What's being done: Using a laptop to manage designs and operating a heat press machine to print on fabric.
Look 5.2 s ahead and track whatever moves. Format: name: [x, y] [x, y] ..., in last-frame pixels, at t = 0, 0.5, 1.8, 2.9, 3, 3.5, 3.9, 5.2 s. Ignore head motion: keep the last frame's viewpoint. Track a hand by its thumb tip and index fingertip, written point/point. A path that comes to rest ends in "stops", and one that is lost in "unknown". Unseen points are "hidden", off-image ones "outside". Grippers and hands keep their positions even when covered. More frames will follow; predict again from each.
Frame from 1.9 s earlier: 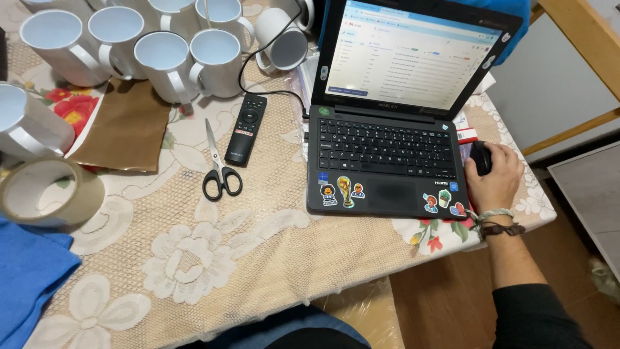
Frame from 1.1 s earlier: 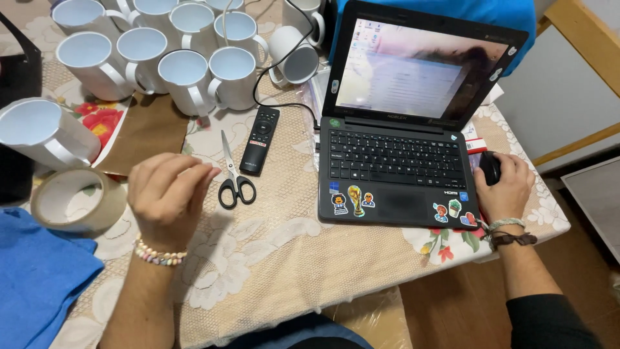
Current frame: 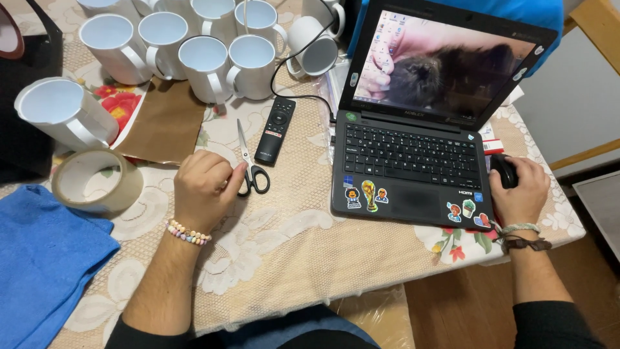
black wireless mouse: [505, 171] [503, 171] [505, 169] [350, 222] [330, 227] [313, 238] [315, 242] [307, 172]
left hand: [244, 162]/[226, 185] [244, 162]/[226, 185] [245, 162]/[228, 183] [343, 259]/[329, 185] [336, 265]/[328, 200] [317, 280]/[316, 212] [318, 283]/[318, 216] [290, 198]/[278, 203]
right hand: [495, 171]/[505, 161] [494, 171]/[505, 161] [495, 172]/[511, 160] [383, 204]/[344, 204] [355, 208]/[315, 218] [339, 245]/[334, 223] [336, 249]/[335, 232] [360, 236]/[356, 229]

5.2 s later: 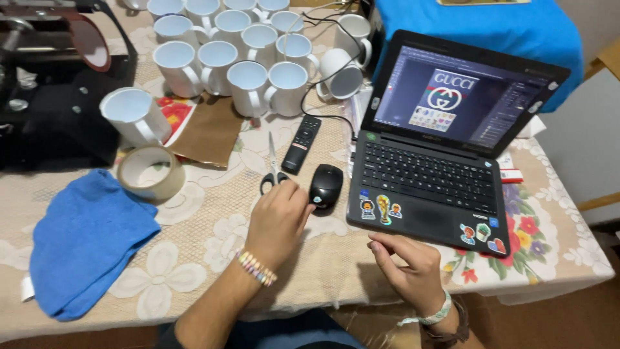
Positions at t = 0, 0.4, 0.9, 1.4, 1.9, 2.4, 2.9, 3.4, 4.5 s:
left hand: [312, 206]/[300, 209] [138, 267]/[133, 258] [92, 266]/[115, 242] outside outside outside outside outside outside
right hand: [374, 245]/[370, 239] [229, 261]/[210, 248] [225, 250]/[201, 237] [123, 211]/[125, 195] outside outside outside outside outside

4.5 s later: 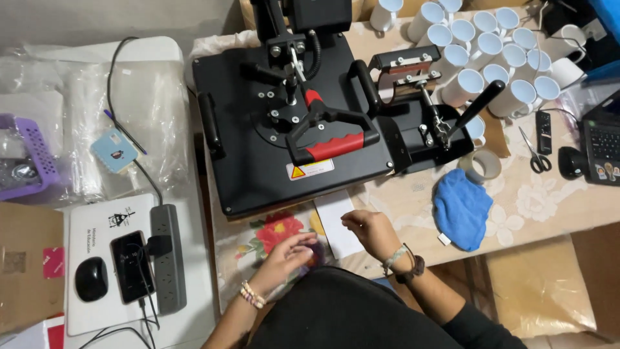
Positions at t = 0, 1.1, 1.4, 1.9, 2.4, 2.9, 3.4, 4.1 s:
stack of white paper sheets: [338, 223] [344, 223] [350, 222] [348, 224] [358, 219] [367, 218] stops
left hand: [312, 252]/[316, 236] [330, 221]/[323, 220] [342, 222]/[327, 214] [331, 219]/[327, 218] [342, 213]/[339, 209] [353, 215]/[345, 205] [350, 232]/[340, 219] [381, 246]/[374, 239]
right hand: [343, 222]/[342, 220] [352, 220]/[358, 217] [356, 217]/[360, 213] [363, 218]/[364, 217] [366, 217]/[366, 211] [374, 215]/[374, 208] [415, 217]/[411, 207] [461, 202]/[454, 198]

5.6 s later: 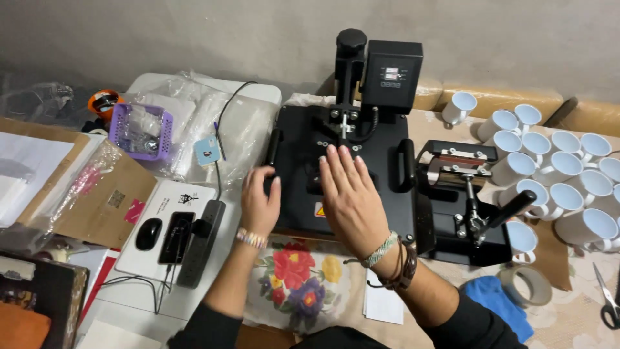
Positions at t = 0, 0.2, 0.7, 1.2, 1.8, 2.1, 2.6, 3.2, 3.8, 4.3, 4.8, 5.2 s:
left hand: [276, 178]/[274, 171] [284, 153]/[270, 137] [281, 150]/[276, 128] [281, 151]/[274, 129] [278, 153]/[275, 130] [278, 154]/[274, 128] [282, 151]/[275, 132] [286, 153]/[274, 135] [285, 153]/[275, 136] [290, 151]/[278, 133] stops
right hand: [326, 192]/[320, 159] [329, 185]/[324, 158] [334, 178]/[329, 161] [332, 179]/[326, 162] [334, 177]/[327, 162] [336, 178]/[327, 162] [335, 181]/[325, 163] [327, 179]/[329, 147] [329, 183]/[318, 164] [332, 183]/[322, 165] [337, 188]/[320, 165] [336, 191]/[320, 164]

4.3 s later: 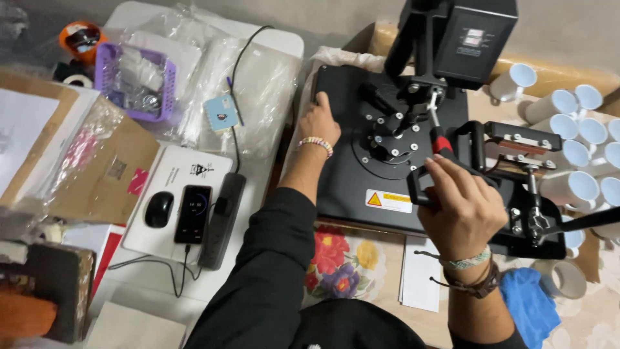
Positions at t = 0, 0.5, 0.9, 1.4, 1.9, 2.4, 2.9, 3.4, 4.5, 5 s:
right hand: [435, 183]/[426, 160] [444, 192]/[426, 162] [442, 195]/[427, 160] [446, 189]/[427, 161] [444, 182]/[430, 161] stops

